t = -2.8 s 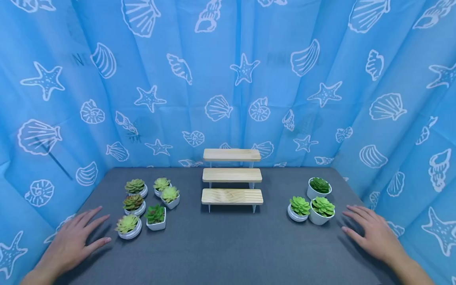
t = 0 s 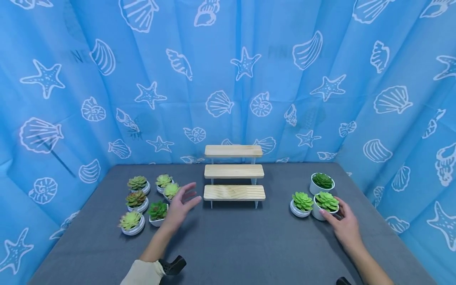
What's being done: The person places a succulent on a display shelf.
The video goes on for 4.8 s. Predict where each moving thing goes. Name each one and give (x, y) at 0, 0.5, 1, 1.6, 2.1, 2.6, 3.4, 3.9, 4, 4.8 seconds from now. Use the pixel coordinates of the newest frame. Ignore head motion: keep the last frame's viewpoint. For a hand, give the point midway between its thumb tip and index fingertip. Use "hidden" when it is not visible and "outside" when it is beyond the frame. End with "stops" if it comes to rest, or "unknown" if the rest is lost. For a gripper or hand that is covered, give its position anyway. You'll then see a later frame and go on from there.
light green succulent in tall round white pot: (325, 206) (330, 203) (322, 197) (298, 188) (280, 176) (269, 157) (257, 144) (252, 140) stops
left hand: (203, 189) (209, 190) (210, 189) stops
right hand: (333, 203) (338, 201) (331, 196) (307, 187) (287, 174) (276, 154) (264, 139) (259, 134) (259, 134) (278, 128)

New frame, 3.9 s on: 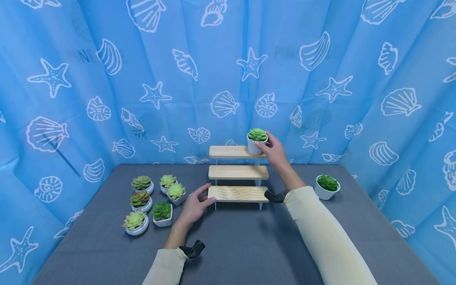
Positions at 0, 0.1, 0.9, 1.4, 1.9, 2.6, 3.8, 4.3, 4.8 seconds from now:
bright green succulent in low round white pot: (306, 209) (306, 209) (306, 209) (306, 209) (306, 209) (306, 209) (307, 207) (305, 204) (299, 191)
right hand: (264, 135) (264, 135) (284, 129) (292, 144) (300, 165) (312, 190) (309, 206) (309, 204) (303, 191)

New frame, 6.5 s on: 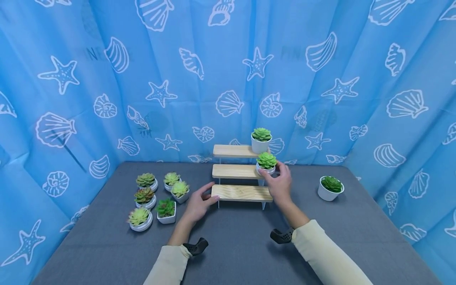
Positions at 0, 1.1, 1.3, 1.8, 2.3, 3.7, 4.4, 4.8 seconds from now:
dark green succulent in round white pot: (331, 188) (331, 188) (331, 188) (331, 188) (331, 188) (330, 188) (323, 189) (311, 192)
right hand: (271, 166) (270, 165) (272, 167) (288, 170) (311, 168) (340, 185) (333, 187) (322, 189)

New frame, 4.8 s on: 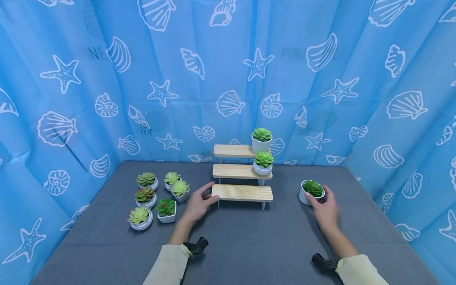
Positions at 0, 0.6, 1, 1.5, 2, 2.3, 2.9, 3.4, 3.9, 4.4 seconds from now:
dark green succulent in round white pot: (311, 192) (291, 196) (287, 192) (272, 189) (266, 187) stops
right hand: (321, 190) (302, 192) (296, 190) (280, 188) (275, 186) stops

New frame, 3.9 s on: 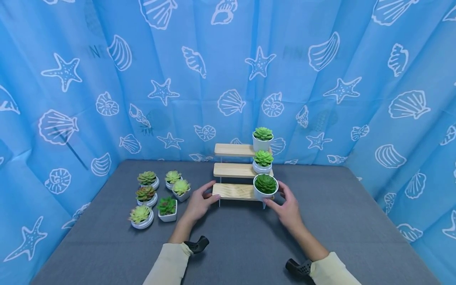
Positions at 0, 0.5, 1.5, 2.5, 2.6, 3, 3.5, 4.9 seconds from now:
pale yellow-green succulent in low round white pot: (141, 217) (141, 217) (141, 217) (141, 217) (141, 217) (141, 217) (141, 217) (137, 207)
left hand: (222, 187) (222, 187) (222, 187) (206, 196) (199, 198) (172, 207) (150, 210) (141, 205)

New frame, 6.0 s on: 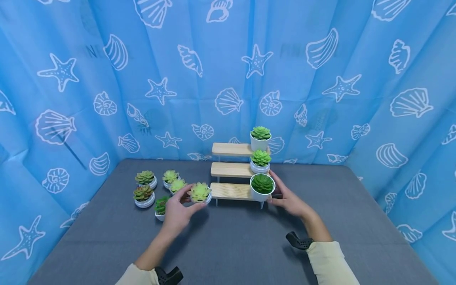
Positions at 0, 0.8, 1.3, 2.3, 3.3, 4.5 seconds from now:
pale yellow-green succulent in low round white pot: (200, 194) (224, 186) (236, 186) stops
left hand: (203, 193) (228, 186) (240, 185) (237, 186) (195, 184) (170, 202)

